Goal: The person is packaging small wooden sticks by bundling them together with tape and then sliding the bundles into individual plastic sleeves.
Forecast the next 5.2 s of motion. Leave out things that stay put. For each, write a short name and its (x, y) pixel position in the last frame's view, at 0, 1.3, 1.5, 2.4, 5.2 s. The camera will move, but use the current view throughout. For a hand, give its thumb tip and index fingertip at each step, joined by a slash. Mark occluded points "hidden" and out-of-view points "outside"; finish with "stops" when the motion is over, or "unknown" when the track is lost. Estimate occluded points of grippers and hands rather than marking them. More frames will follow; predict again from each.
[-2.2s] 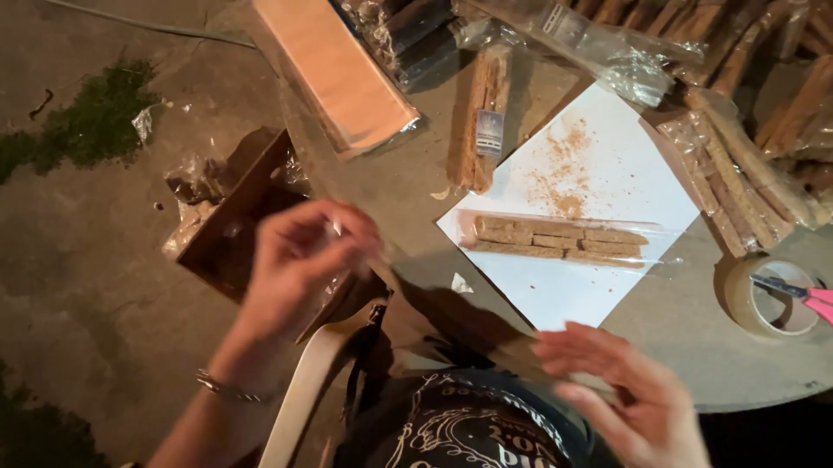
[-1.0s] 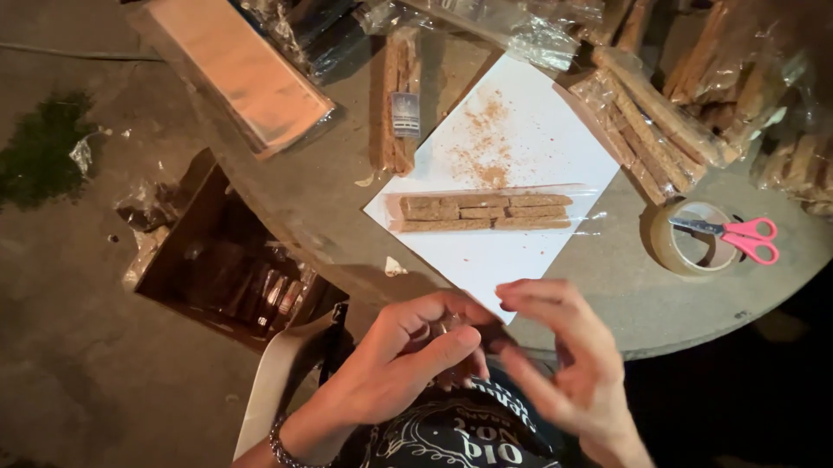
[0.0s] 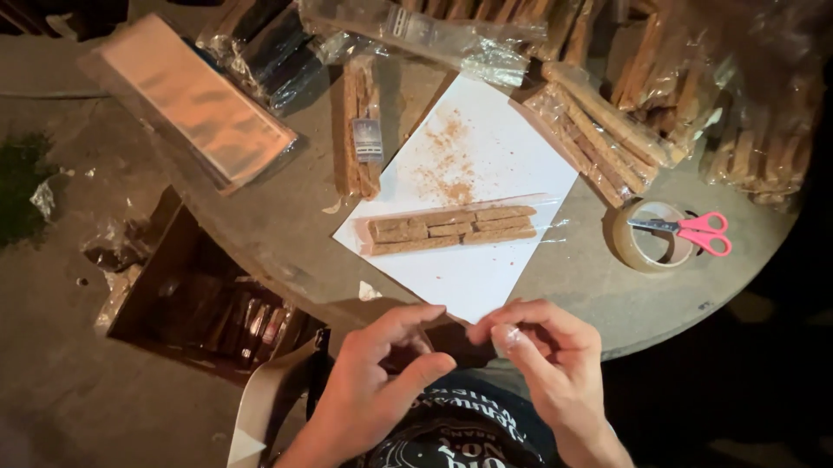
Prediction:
left hand: (451, 358)/(455, 318) (469, 268)/(466, 233) (480, 222)/(490, 209) (475, 207)/(486, 211) (256, 284)/(270, 293)
right hand: (495, 330)/(488, 330) (495, 258)/(490, 268) (498, 230)/(490, 238) (517, 232)/(499, 221) unknown

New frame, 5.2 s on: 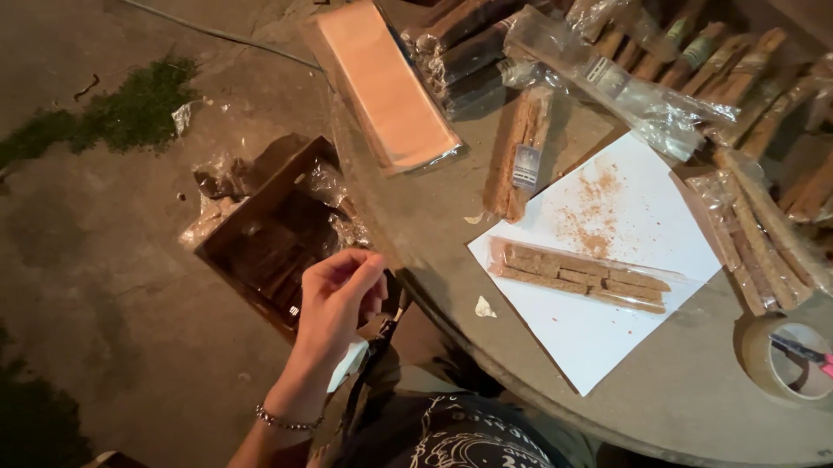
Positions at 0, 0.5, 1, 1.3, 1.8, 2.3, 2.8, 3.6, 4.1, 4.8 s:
clear packet of short wooden sticks: (578, 276) (578, 276) (560, 267) (566, 268) (574, 271) (576, 270) (564, 270) (541, 267) (552, 267) (551, 266)
left hand: (384, 264)/(391, 276) (499, 298)/(489, 294) (566, 298)/(581, 228) (568, 285)/(588, 242) (580, 281)/(596, 258) (577, 280)/(591, 260) (575, 285)/(587, 266) (609, 297)/(636, 292) (622, 294)/(643, 296) (626, 298)/(639, 293)

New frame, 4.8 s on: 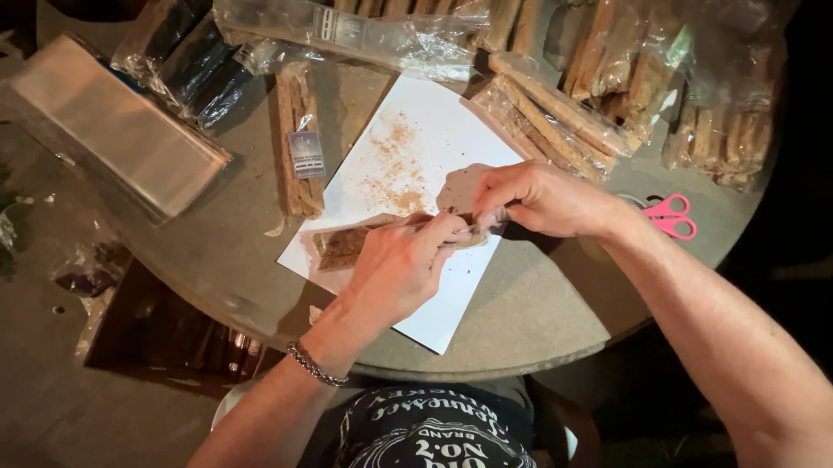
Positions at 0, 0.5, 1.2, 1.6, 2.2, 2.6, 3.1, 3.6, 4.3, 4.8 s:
left hand: (453, 246)/(459, 236) (455, 245)/(460, 235) (465, 226)/(445, 248) (465, 223)/(446, 250) (461, 217)/(447, 243) (462, 223)/(440, 240) (458, 221)/(455, 238) (467, 225)/(450, 238) (467, 238)/(421, 225) (444, 257)/(471, 228)
right hand: (486, 221)/(475, 231) (479, 226)/(486, 221) (476, 232)/(503, 161) (475, 237)/(504, 160) (473, 236)/(503, 158) (473, 237)/(498, 164) (475, 235)/(499, 164) (477, 237)/(499, 166) (468, 238)/(470, 221) (472, 236)/(472, 224)

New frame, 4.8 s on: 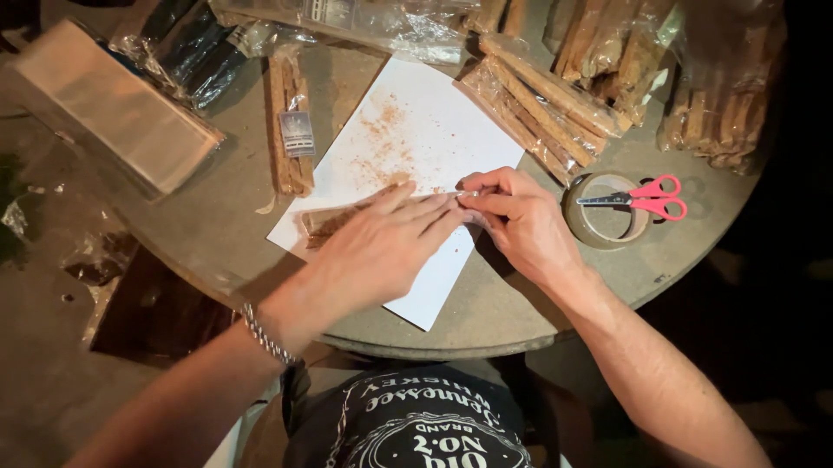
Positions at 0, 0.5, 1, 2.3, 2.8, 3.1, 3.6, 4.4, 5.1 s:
clear packet of short wooden sticks: (383, 218) (386, 218) (398, 202) (427, 253) stops
empty clear plastic sleeve: (335, 16) (335, 16) (335, 16) (335, 16) (335, 16) (335, 16) (373, 18) (444, 20) (419, 23)
small rectangular label sticker: (331, 10) (331, 10) (331, 10) (331, 10) (331, 10) (331, 10) (370, 18) (438, 33) (437, 80)
left hand: (427, 232)/(455, 204) (346, 243)/(361, 197) (342, 222)/(347, 178) (384, 296)/(364, 284) (256, 253)/(236, 219) (274, 155)/(257, 106) (266, 24)/outside (436, 82)/(434, 69) (441, 101)/(445, 74)
right hand: (457, 214)/(458, 203) (458, 226)/(459, 203) (477, 187)/(470, 162) (398, 303)/(348, 308) (622, 345)/(637, 344) (576, 316)/(565, 342) (497, 235)/(496, 248) (479, 31)/outside (450, 72)/(454, 28)

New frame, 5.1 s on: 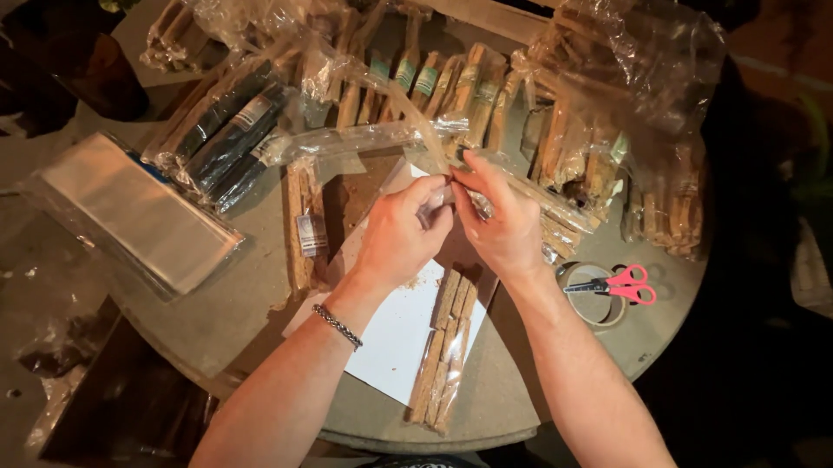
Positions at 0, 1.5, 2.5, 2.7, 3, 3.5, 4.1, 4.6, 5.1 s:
empty clear plastic sleeve: (427, 146) (417, 155) (425, 170) (427, 171) (430, 170) (434, 167) (446, 168) stops
small rectangular label sticker: (442, 190) (443, 193) (449, 196) (453, 195) (458, 191) (465, 181) (472, 180) (479, 177) (483, 174)
left hand: (448, 210)/(451, 188) (438, 188)/(442, 187) (453, 209)/(446, 213) (452, 211)/(447, 214) (451, 211)/(448, 213) (435, 194)/(435, 200) (433, 193)/(430, 200) stops
right hand: (456, 187)/(462, 157) (465, 182)/(475, 153) (461, 180)/(461, 188) (464, 178)/(465, 186) (469, 175)/(470, 185) (474, 172)/(476, 180) (480, 170)/(483, 178) (487, 166)/(488, 174) (492, 164)/(493, 172)

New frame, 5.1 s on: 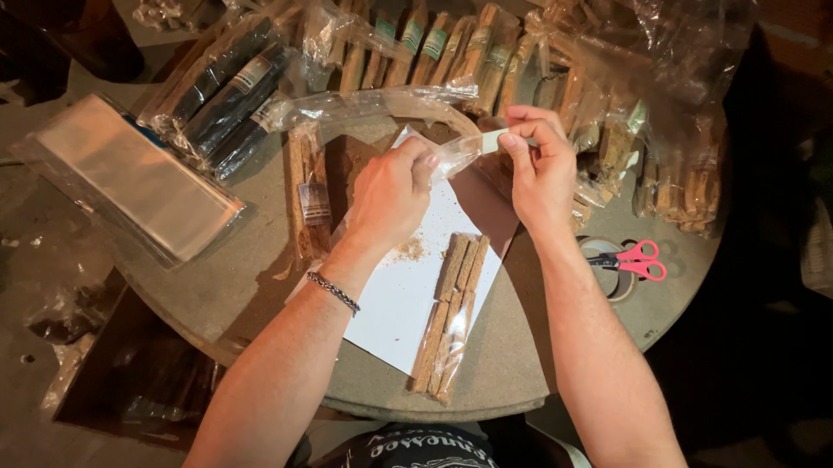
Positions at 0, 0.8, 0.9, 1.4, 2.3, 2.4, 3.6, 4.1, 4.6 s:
empty clear plastic sleeve: (461, 131) (463, 133) (463, 133) (465, 133) (468, 132) (468, 132) (404, 88) (407, 114) (407, 114)
small rectangular label sticker: (493, 140) (501, 138) (502, 137) (505, 135) (513, 133) (514, 131) (544, 110) (529, 136) (469, 162)
left hand: (436, 155)/(433, 166) (428, 155)/(428, 163) (427, 155)/(427, 163) (425, 154)/(425, 162) (417, 153)/(421, 164) (417, 153)/(419, 164) (380, 119)/(381, 127) (434, 135)/(442, 153) (455, 150)/(457, 172)
right hand: (503, 131)/(504, 139) (514, 128)/(514, 137) (514, 127)/(515, 137) (519, 126)/(519, 136) (535, 123)/(534, 126) (536, 124)/(534, 126) (578, 109)/(574, 113) (552, 124)/(568, 119) (480, 169)/(509, 161)

